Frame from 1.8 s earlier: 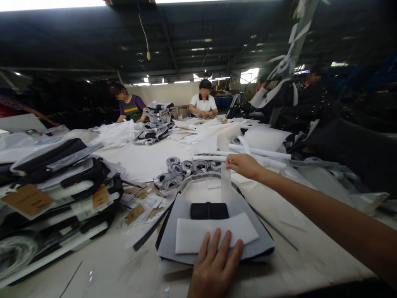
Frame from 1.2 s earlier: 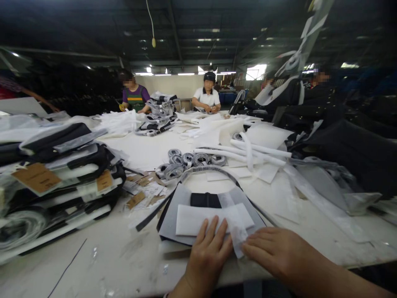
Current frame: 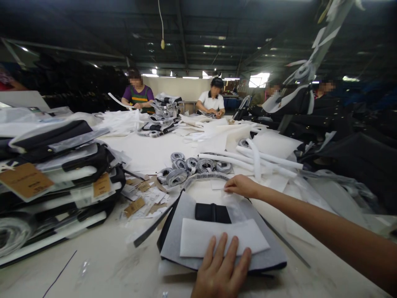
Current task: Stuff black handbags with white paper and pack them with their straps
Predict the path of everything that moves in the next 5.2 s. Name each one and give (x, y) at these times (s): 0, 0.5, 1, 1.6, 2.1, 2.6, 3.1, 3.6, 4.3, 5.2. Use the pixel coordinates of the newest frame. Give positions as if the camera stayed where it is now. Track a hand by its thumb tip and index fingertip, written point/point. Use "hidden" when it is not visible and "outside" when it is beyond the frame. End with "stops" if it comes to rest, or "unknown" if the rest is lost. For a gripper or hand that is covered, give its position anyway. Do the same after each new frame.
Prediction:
translucent white paper strip: (232, 201) (229, 203) (228, 192) (233, 201) (250, 233) (252, 239) outside (263, 248) (245, 236) outside
right hand: (226, 190)/(226, 194) (225, 196)/(225, 191) (224, 181)/(224, 182) (237, 195)/(233, 196) (267, 255)/(254, 249) (274, 281)/(255, 263) outside (277, 271)/(257, 256) (234, 215)/(234, 217) outside

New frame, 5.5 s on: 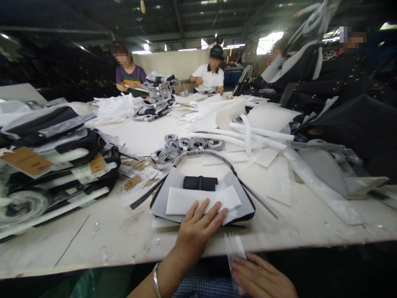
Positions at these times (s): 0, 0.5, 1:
translucent white paper strip: (235, 252) (230, 243) (227, 204)
right hand: (242, 285)/(233, 276) (241, 249)/(229, 243) (223, 199)/(225, 202)

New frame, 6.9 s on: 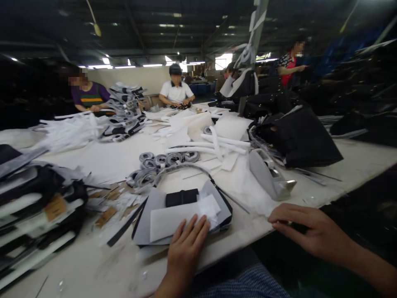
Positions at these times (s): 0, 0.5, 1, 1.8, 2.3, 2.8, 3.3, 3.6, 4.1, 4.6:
black handbag with white padding: (183, 214) (183, 214) (183, 214) (183, 214) (183, 214) (183, 211) (185, 208) (188, 207) (179, 209) (177, 213)
translucent white paper strip: (209, 208) (209, 208) (209, 208) (209, 208) (209, 208) (209, 208) (207, 205) (209, 206) (201, 192) (201, 192)
piece of clear tape: (267, 220) (201, 211) (204, 210) (207, 211) (207, 211) hidden hidden hidden hidden hidden
left hand: (202, 234)/(210, 222) (203, 234)/(208, 222) (202, 235)/(208, 224) (202, 232)/(208, 224) (203, 230)/(208, 222) (202, 237)/(207, 223) (160, 234)/(170, 217) (160, 235)/(169, 219) (169, 245)/(175, 225) (175, 257)/(171, 235)
right hand: (274, 226)/(270, 224) (209, 216)/(211, 211) (206, 212)/(206, 206) (199, 199)/(189, 182) (202, 206)/(189, 187) (207, 225)/(196, 212) (208, 228)/(196, 213) (207, 245)/(198, 238) (195, 249)/(197, 247) (198, 244)/(197, 243)

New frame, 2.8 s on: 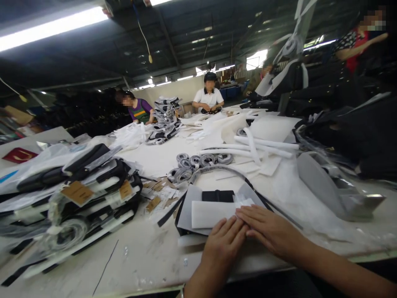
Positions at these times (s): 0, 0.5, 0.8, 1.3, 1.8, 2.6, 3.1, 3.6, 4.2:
black handbag with white padding: (221, 211) (221, 209) (224, 208) (216, 208) (216, 212) (211, 211) (208, 207) (206, 203) (207, 203)
translucent white paper strip: (246, 204) (246, 209) (248, 210) (241, 194) (241, 193) (234, 182) (228, 181) (222, 179) (223, 180)
translucent white paper strip: hidden hidden hidden hidden hidden (295, 190) (298, 186) (269, 243) (262, 254)
left hand: (243, 241)/(248, 228) (199, 228)/(208, 213) (199, 229)/(207, 215) (208, 240)/(214, 221) (214, 253)/(212, 229) (202, 240)/(203, 223) unknown
right hand: (248, 230)/(235, 214) (248, 234)/(235, 215) (249, 250)/(238, 241) (238, 249)/(239, 249) (240, 246)/(238, 245) (295, 195)/(289, 193) (296, 182)/(291, 173) (269, 263)/(255, 242) (267, 210)/(267, 194)

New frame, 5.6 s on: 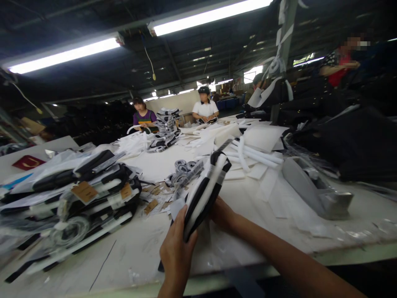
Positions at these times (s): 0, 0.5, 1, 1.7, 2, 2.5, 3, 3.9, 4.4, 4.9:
black handbag with white padding: (202, 195) (224, 214) (222, 215) (227, 215) stops
translucent white paper strip: (214, 172) (249, 206) (250, 209) (255, 211) stops
translucent white paper strip: (229, 254) (224, 265) (204, 193) (196, 184) (194, 228) (203, 220) (206, 198) (203, 197) (205, 194) (200, 192)
left hand: (187, 228)/(182, 207) (206, 241)/(215, 228) (207, 242)/(217, 230) (208, 242)/(219, 234) (212, 242)/(218, 231) (208, 242)/(219, 232) (213, 239)/(219, 233) (213, 236)/(220, 231) stops

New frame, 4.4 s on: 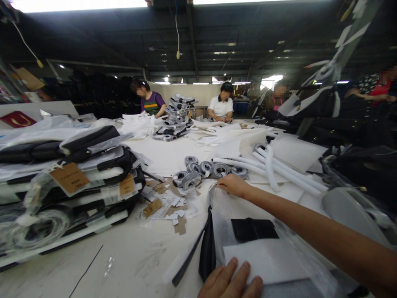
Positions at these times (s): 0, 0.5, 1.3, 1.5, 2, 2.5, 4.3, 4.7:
black handbag with white padding: (265, 252) (265, 252) (265, 252) (265, 252) (273, 254) (274, 257) (258, 256) (268, 253)
translucent white paper strip: (223, 209) (224, 208) (233, 239) (235, 242) (239, 246) outside (233, 250) outside
left hand: (255, 289)/(259, 280) (252, 287)/(260, 279) outside/(260, 282) outside/(257, 281) outside/(241, 280) outside/(249, 284) (245, 295)/(253, 290) outside/(255, 285)
right hand: (219, 185)/(221, 190) (223, 185)/(220, 184) (241, 264)/(234, 267) (246, 267)/(236, 267) (258, 297)/(245, 284) outside (226, 219)/(223, 223) outside

